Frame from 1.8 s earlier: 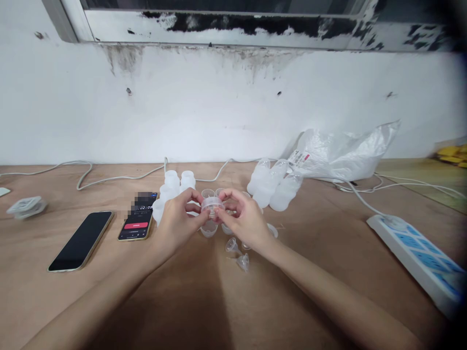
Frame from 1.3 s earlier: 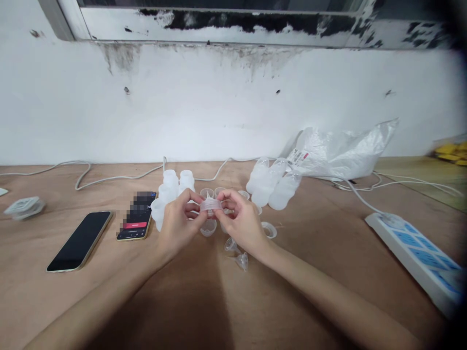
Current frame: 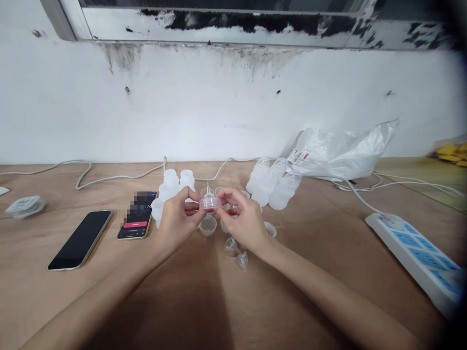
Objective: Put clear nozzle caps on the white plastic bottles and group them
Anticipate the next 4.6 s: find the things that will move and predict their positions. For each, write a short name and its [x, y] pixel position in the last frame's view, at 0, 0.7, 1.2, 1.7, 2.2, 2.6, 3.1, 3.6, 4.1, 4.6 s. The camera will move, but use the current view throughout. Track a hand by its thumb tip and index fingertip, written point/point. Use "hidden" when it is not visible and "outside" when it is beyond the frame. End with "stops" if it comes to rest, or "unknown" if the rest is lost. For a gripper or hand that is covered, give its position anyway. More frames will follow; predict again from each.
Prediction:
left hand: [209, 209]/[201, 205] [210, 208]/[199, 206] [212, 207]/[206, 210] [212, 207]/[205, 205] [212, 210]/[205, 208] [209, 208]/[206, 205] [209, 206]/[207, 208] stops
right hand: [219, 207]/[216, 200] [215, 204]/[214, 200] [214, 204]/[214, 207] [212, 209]/[211, 197] [213, 210]/[213, 199] [214, 208]/[212, 198] [213, 204]/[212, 204] [216, 209]/[212, 205] stops

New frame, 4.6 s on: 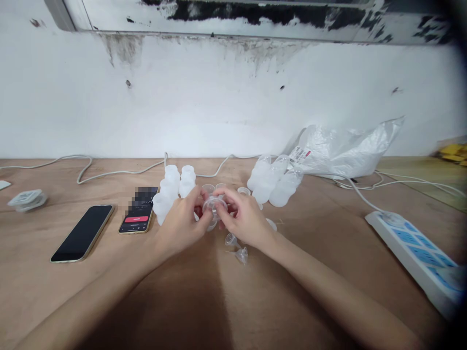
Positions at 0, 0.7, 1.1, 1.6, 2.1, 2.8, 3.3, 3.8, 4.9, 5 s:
clear nozzle cap with collar: [214, 204] [211, 199] [212, 201] [218, 195] [219, 193] [221, 188] [226, 182] [224, 185] [219, 196] [219, 196]
white plastic bottle: hidden hidden hidden [191, 209] [191, 209] [191, 206] [198, 212] [205, 202] [202, 206] [202, 206]
left hand: [212, 207]/[210, 206] [205, 196]/[206, 192] [204, 199]/[210, 190] [196, 202]/[183, 184] [196, 201]/[184, 193] [193, 178]/[192, 174] [214, 211]/[207, 188] [218, 212]/[208, 196] [211, 219]/[205, 200] [211, 218]/[205, 199]
right hand: [216, 205]/[212, 203] [218, 192]/[217, 183] [216, 194]/[214, 196] [223, 183]/[215, 190] [223, 185]/[221, 188] [221, 195]/[223, 181] [230, 183]/[229, 174] [230, 184]/[225, 174] [219, 200]/[217, 188] [218, 197]/[216, 188]

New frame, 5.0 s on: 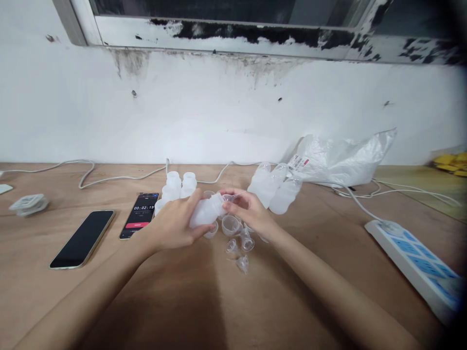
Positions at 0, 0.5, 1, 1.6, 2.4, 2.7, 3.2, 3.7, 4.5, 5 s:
clear nozzle cap with collar: [221, 203] [218, 198] [236, 218] [232, 202] [237, 200] [239, 199] [250, 202] [254, 210] [216, 174] [216, 177]
white plastic bottle: [204, 213] [200, 207] [216, 228] [202, 230] [208, 219] [211, 214] [218, 225] [220, 235] [195, 192] [196, 194]
left hand: [213, 225]/[207, 206] [210, 220]/[202, 202] [219, 237]/[213, 216] [219, 228]/[222, 208] [212, 217]/[220, 219] [217, 221]/[217, 212] [217, 217]/[225, 232] [228, 240]/[227, 247] [208, 203]/[197, 200] [207, 204]/[193, 204]
right hand: [220, 204]/[218, 196] [218, 210]/[218, 205] [217, 206]/[220, 203] [226, 227]/[215, 196] [228, 216]/[228, 198] [227, 213]/[231, 200] [245, 224]/[222, 194] [239, 228]/[219, 210] [222, 222]/[220, 194] [229, 231]/[231, 215]

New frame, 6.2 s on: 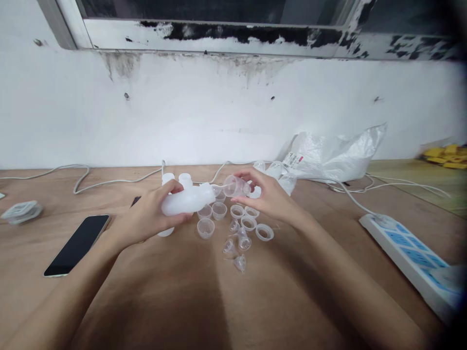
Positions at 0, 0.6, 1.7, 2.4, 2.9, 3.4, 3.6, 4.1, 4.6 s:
clear nozzle cap with collar: [210, 193] [218, 204] [222, 208] [278, 183] [307, 194] [295, 196] [294, 196] [294, 196] [298, 196]
white plastic bottle: [186, 200] [192, 209] [197, 214] [247, 193] [294, 204] [288, 209] stops
clear dome cover: [236, 187] [229, 203] [232, 207] [293, 179] [316, 188] [299, 189] [296, 188] [298, 189] [302, 193]
left hand: [188, 212]/[181, 196] [196, 222]/[190, 206] [204, 227]/[194, 214] [209, 229]/[201, 197] [205, 224]/[201, 201] [204, 226]/[204, 218] [203, 225]/[205, 217] [202, 224]/[203, 217] [191, 236]/[191, 232]
right hand: [234, 197]/[234, 178] [225, 216]/[214, 192] [219, 224]/[215, 200] [269, 200]/[267, 175] [303, 198]/[312, 189] [288, 201]/[296, 198] [285, 202]/[290, 195] [285, 198]/[294, 191] [258, 213]/[259, 208]

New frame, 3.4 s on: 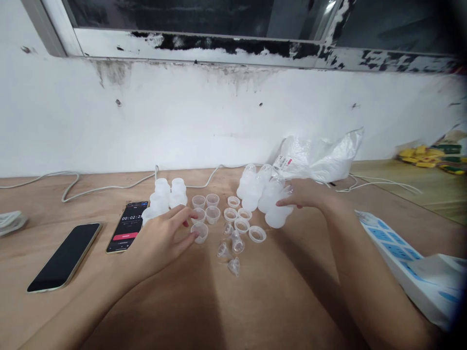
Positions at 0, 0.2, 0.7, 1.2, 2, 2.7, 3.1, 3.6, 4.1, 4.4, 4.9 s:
clear collar ring: [257, 233] [257, 233] [257, 233] [257, 233] [260, 231] [207, 261] [198, 250] [197, 251] [193, 245] [196, 248] [197, 252]
clear nozzle tip: [234, 265] [234, 265] [234, 265] [234, 265] [234, 265] [234, 265] [234, 265] [231, 262] [197, 246] [199, 248] [198, 251]
left hand: [196, 230]/[197, 222] [195, 230]/[198, 221] [194, 229]/[195, 221] [184, 242]/[183, 237] [183, 264]/[185, 266] [207, 275]/[211, 248] [196, 260]/[199, 240] [193, 258]/[200, 242] [192, 253]/[195, 236] [193, 255]/[198, 241] [196, 258]/[199, 243]
right hand: [278, 203]/[286, 200] [275, 204]/[280, 197] [275, 200]/[284, 193] [248, 215]/[249, 211] [263, 237]/[263, 241] [217, 269]/[214, 273] [246, 257]/[231, 257] [235, 257]/[231, 258] [203, 249]/[200, 246] [202, 248]/[205, 250] [199, 250]/[197, 242]

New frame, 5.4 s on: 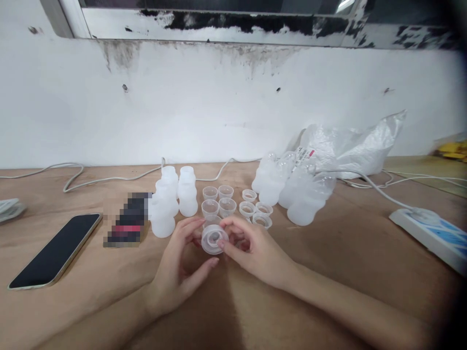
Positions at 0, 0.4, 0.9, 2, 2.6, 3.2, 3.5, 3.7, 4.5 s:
clear collar ring: [214, 239] [211, 245] [213, 249] [214, 248] [216, 242] stops
left hand: [211, 256]/[208, 226] [205, 248]/[207, 238] [211, 243]/[208, 248] [215, 236]/[214, 247] [218, 240]/[223, 237] [220, 243]/[226, 234] [222, 247]/[231, 233] [223, 249]/[230, 233] [221, 247]/[227, 236]
right hand: [219, 244]/[217, 237] [219, 247]/[216, 242] [217, 244]/[220, 251] [213, 240]/[218, 247] [220, 242]/[221, 238] [221, 243]/[222, 238] [221, 244]/[223, 236] [221, 245]/[223, 235] [220, 247]/[223, 240]

